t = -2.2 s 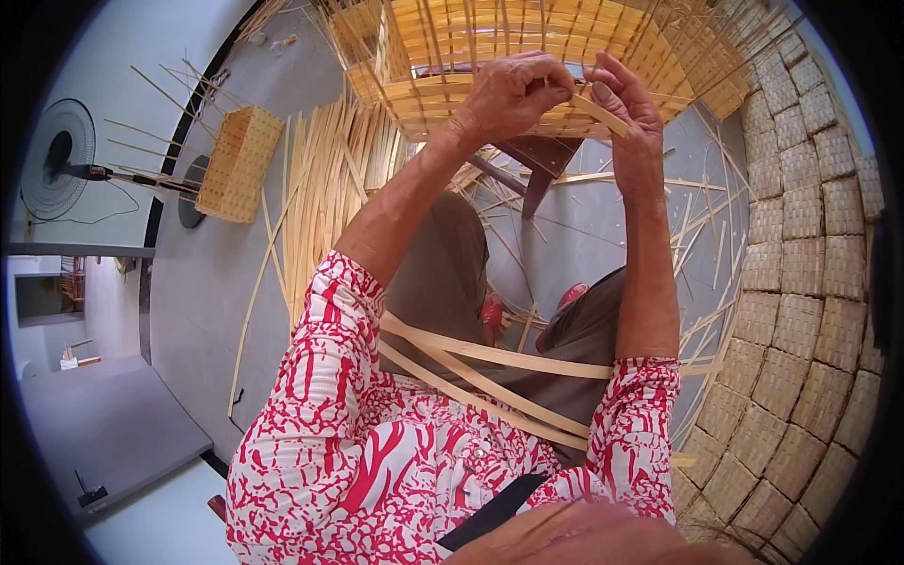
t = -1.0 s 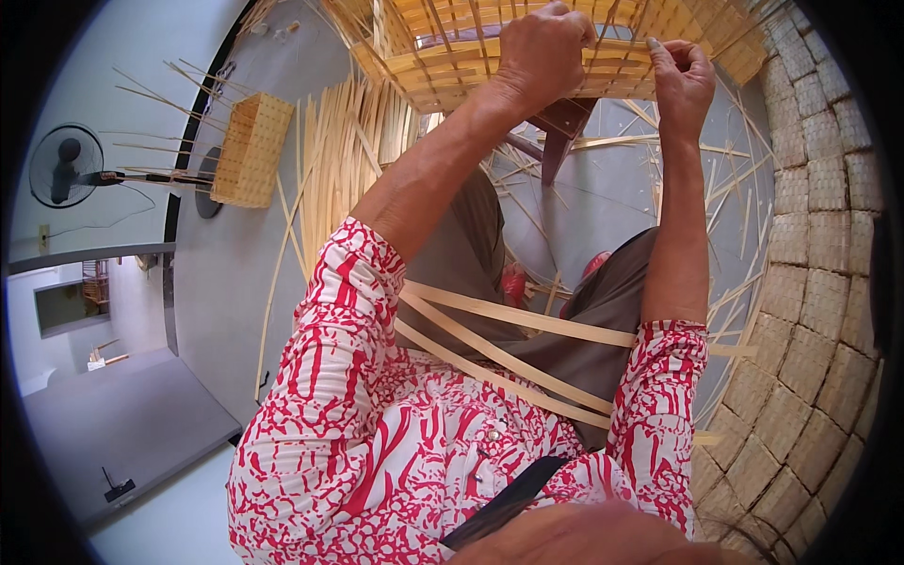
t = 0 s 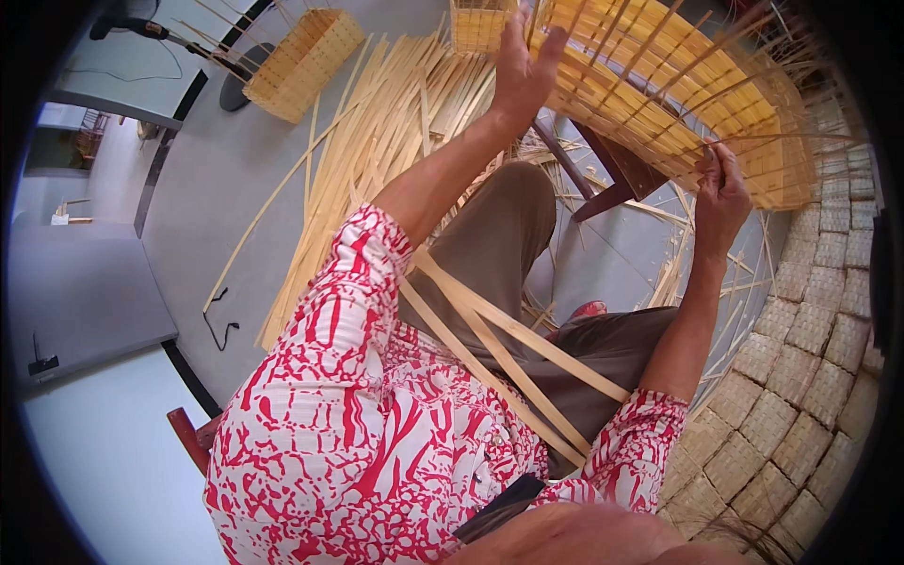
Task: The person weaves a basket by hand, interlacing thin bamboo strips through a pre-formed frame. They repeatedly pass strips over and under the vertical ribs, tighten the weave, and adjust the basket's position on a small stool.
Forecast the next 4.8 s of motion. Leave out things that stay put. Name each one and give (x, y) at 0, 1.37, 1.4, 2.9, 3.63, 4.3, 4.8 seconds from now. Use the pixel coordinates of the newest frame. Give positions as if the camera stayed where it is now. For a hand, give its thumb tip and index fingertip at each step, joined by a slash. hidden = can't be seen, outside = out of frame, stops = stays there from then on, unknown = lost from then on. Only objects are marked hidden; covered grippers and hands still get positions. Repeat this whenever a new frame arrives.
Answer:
large unfinished woven bamboo basket: (650, 92) (689, 116) (689, 116) (689, 116) (689, 116) (680, 103) (684, 105)
long thin bamboo strip: (530, 339) (533, 258) (532, 256) (609, 179) (640, 221) (631, 198) (683, 115)
left hand: (562, 47)/(533, 14) (460, 225)/(461, 213) (463, 225)/(462, 214) (585, 207)/(572, 169) (638, 68)/(625, 19) (705, 31)/(704, 19) (765, 64)/(784, 67)
right hand: (711, 152)/(709, 141) (577, 331)/(581, 328) (581, 331)/(584, 328) (700, 346)/(700, 350) (714, 298)/(714, 295) (694, 249)/(693, 249) (722, 172)/(723, 163)

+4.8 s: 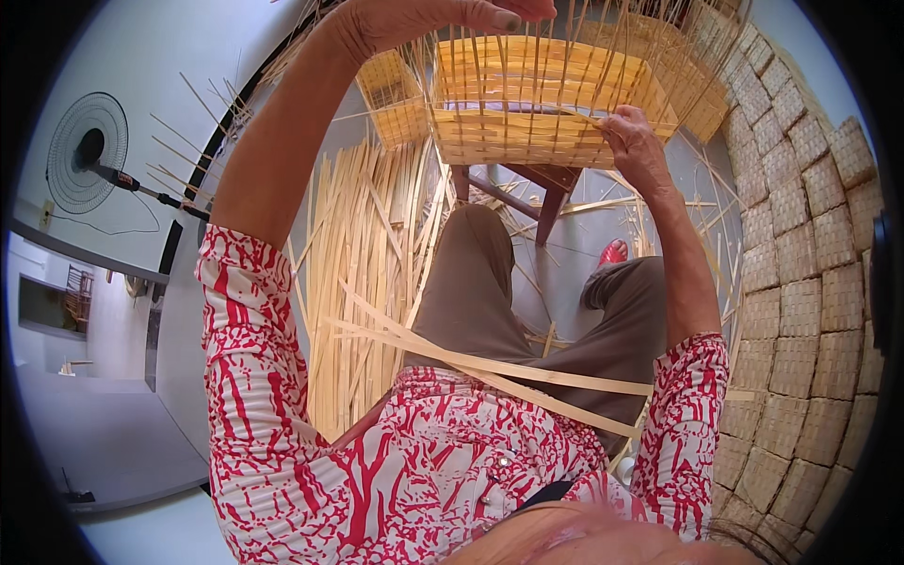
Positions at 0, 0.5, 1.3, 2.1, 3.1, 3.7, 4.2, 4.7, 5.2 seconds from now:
large unfinished woven bamboo basket: (544, 99) (543, 95) (531, 94) (502, 89) (479, 87) (493, 98) (491, 96) stops
long thin bamboo strip: (551, 107) (543, 106) (553, 95) (630, 104) (615, 110) (649, 134) (636, 134) (645, 120) (644, 122)
left hand: (519, 22)/(551, 5) (591, 44)/(586, 33) (669, 100)/(647, 82) (610, 105)/(611, 101) (602, 106)/(602, 99) outside (509, 96)/(514, 59) (503, 99)/(513, 64) (492, 98)/(508, 69)
right hand: (608, 130)/(604, 123) (572, 123)/(568, 116) (560, 120)/(552, 108) (816, 313)/(817, 303) (692, 140)/(677, 117) (690, 152)/(670, 137) (660, 167)/(659, 158) (675, 135)/(663, 127) (681, 145)/(670, 140)

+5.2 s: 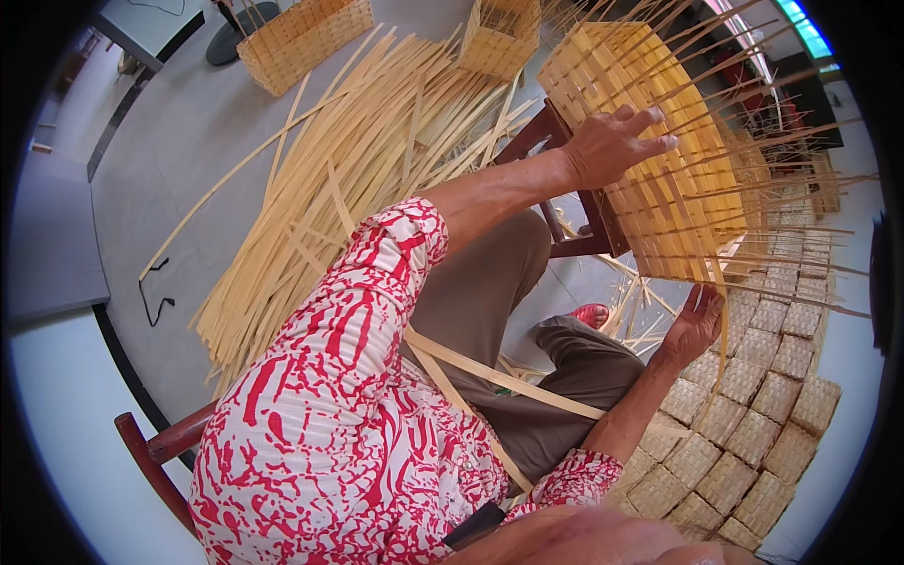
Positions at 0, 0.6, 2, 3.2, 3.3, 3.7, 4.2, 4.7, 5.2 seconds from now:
large unfinished woven bamboo basket: (647, 153) (648, 153) (674, 197) (664, 210) (664, 211) (672, 207) (664, 178) (658, 173) (657, 158)
long thin bamboo strip: (712, 261) (712, 268) (693, 258) (639, 244) (637, 246) (635, 238) (654, 208) (645, 225) (650, 231)
left hand: (637, 144)/(675, 143) (627, 142)/(674, 146) (683, 240)/(682, 228) (621, 244)/(628, 233) (622, 250)/(631, 236) (619, 243)/(636, 226) (609, 191)/(599, 176) (613, 197)/(609, 180) (622, 198)/(621, 179)
right hand: (721, 304)/(717, 292) (717, 300)/(711, 286) (688, 258)/(688, 244) (637, 243)/(665, 250) (635, 249)/(664, 253) (633, 241)/(663, 246) (647, 218)/(643, 213) (716, 232)/(697, 218) (691, 209)/(675, 195)

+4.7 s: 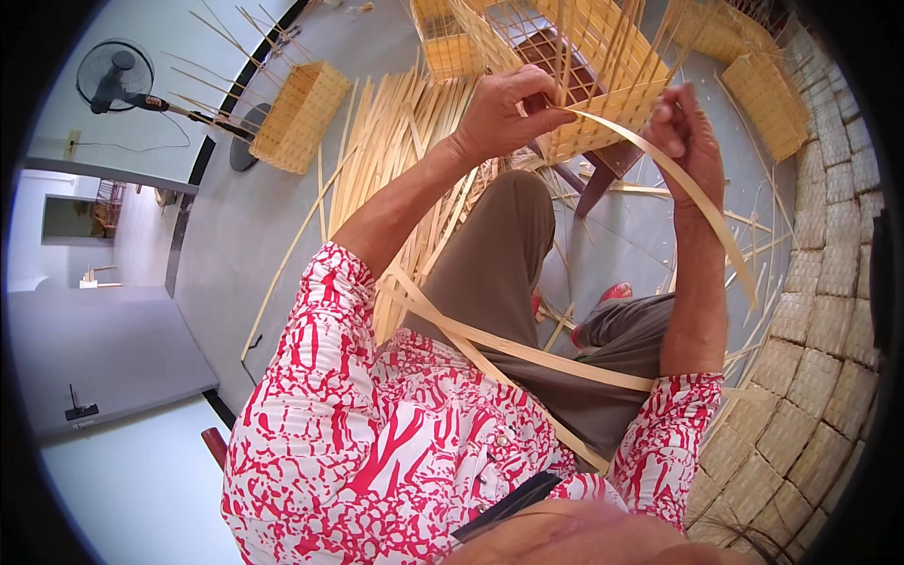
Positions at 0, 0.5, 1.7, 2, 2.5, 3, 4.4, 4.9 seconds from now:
large unfinished woven bamboo basket: (572, 68) (560, 55) (557, 55) (568, 61) (556, 66) (549, 66) (649, 103) (644, 114)
long thin bamboo strip: (614, 127) (620, 129) (643, 94) (641, 96) (584, 85) (575, 81) (650, 125) (630, 138)
left hand: (570, 118)/(556, 105) (579, 115)/(568, 98) (572, 104)/(561, 100) (565, 112)/(554, 102) (494, 100)/(485, 96) (491, 101)/(456, 54) (622, 114)/(619, 106) (617, 134)/(609, 125)
right hand: (692, 92)/(663, 89) (636, 81)/(620, 79) (729, 133)/(712, 115) (745, 124)/(714, 111) (658, 92)/(663, 80) (646, 102)/(643, 96) (641, 137)/(640, 129) (633, 139)/(654, 140)

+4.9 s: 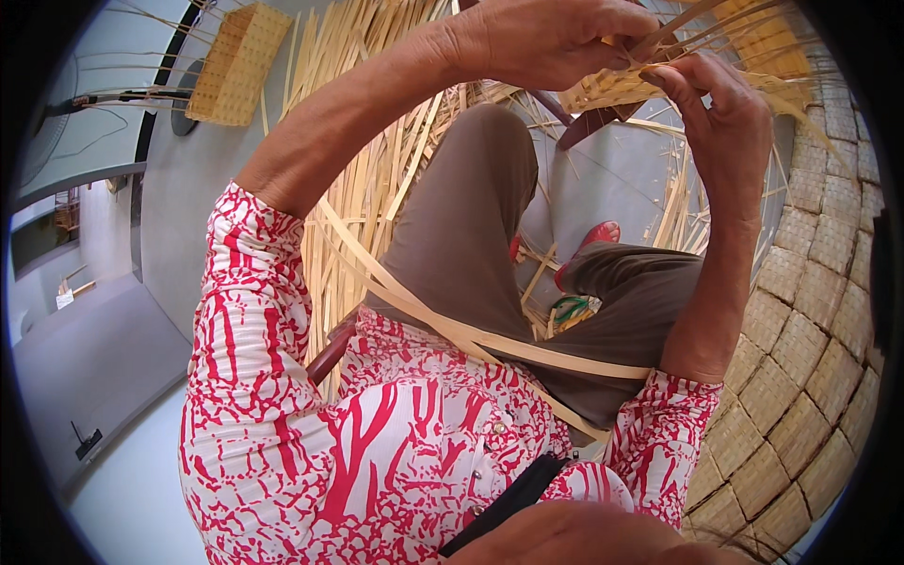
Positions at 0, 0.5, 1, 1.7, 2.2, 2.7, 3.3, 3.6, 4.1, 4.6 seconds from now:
large unfinished woven bamboo basket: (671, 42) (666, 72) (685, 55) (679, 5) outside outside (676, 3) (673, 8) (654, 11) (660, 11)
long thin bamboo strip: (650, 68) (646, 83) (640, 64) (679, 34) (638, 35) (655, 60) (667, 24) (646, 9) (645, 12) (672, 35)
left hand: (637, 60)/(625, 48) (642, 68)/(658, 44) (628, 52)/(633, 34) (592, 22)/(584, 8) (614, 39)/(603, 19) (610, 36)/(603, 18) (604, 24)/(598, 7) (576, 14)/outside outside outside
right hand: (652, 70)/(675, 75) (669, 79)/(679, 74) (645, 60)/(667, 63) (710, 56)/(700, 37) (674, 20)/outside (711, 26)/(701, 15) (766, 75)/(731, 58) (740, 60)/(705, 33) (743, 74)/(735, 70) (741, 85)/(738, 80)

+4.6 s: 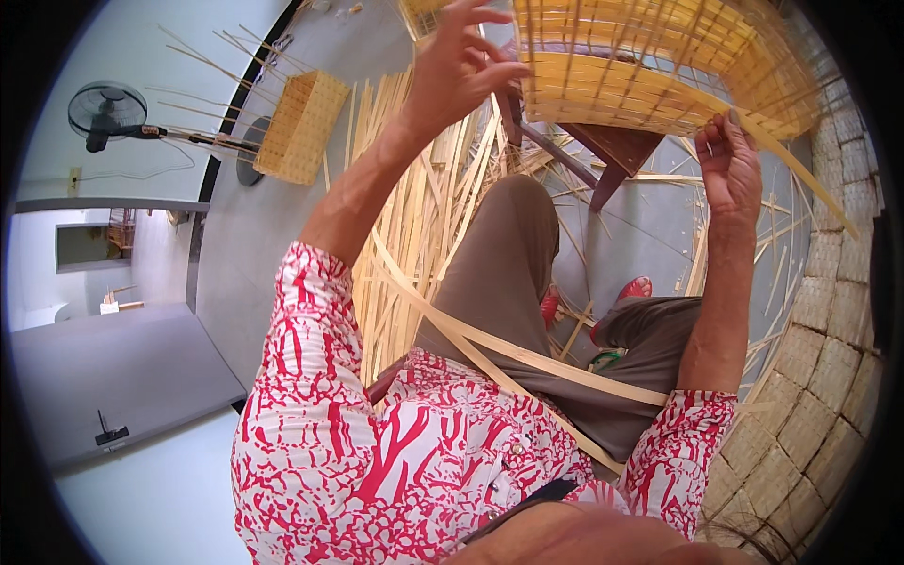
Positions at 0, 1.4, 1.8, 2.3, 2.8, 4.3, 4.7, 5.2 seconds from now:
large unfinished woven bamboo basket: (650, 64) (654, 50) (651, 60) (659, 77) (666, 80) (633, 50) (622, 48) (629, 54)
long thin bamboo strip: (664, 85) (694, 76) (702, 86) (666, 78) (656, 83) (687, 115) (688, 99) (699, 101)
left hand: (527, 58)/(515, 23) (658, 61)/(655, 55) (637, 56)/(645, 51) (623, 47)/(617, 39) (614, 41)/(613, 33) (661, 104)/(667, 93) (667, 98)/(664, 87) (648, 70)/(658, 56)
right hand: (730, 116)/(728, 112) (721, 102)/(705, 92) (677, 83)/(679, 72) (671, 79)/(672, 74) (664, 85)/(664, 78) (723, 110)/(714, 72) (719, 108)/(711, 94) (712, 139)/(719, 120)

